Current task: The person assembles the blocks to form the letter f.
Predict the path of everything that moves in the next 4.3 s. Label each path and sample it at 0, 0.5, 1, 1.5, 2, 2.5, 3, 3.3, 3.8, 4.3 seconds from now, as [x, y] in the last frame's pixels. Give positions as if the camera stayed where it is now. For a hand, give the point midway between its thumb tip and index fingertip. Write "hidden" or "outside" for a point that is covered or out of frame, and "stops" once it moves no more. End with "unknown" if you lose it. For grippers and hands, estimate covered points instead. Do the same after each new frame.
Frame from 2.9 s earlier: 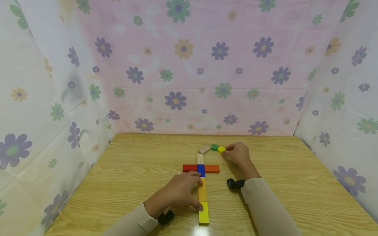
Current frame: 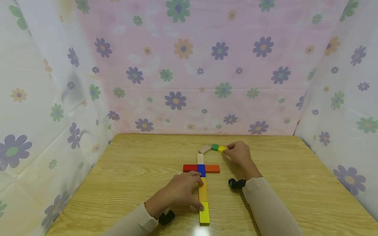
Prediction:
right hand: [229, 150] [235, 146] [240, 146] [250, 149] [254, 159] [253, 164] [254, 165] [254, 165] [252, 164] [249, 161]

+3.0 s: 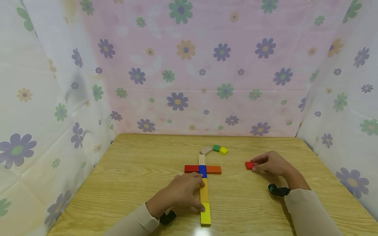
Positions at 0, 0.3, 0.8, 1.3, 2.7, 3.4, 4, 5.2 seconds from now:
small red square block: [249, 166] [249, 166] [248, 165] [245, 163] [232, 156] [230, 157] stops
right hand: [255, 166] [255, 166] [254, 165] [250, 162] [238, 156] [236, 157] stops

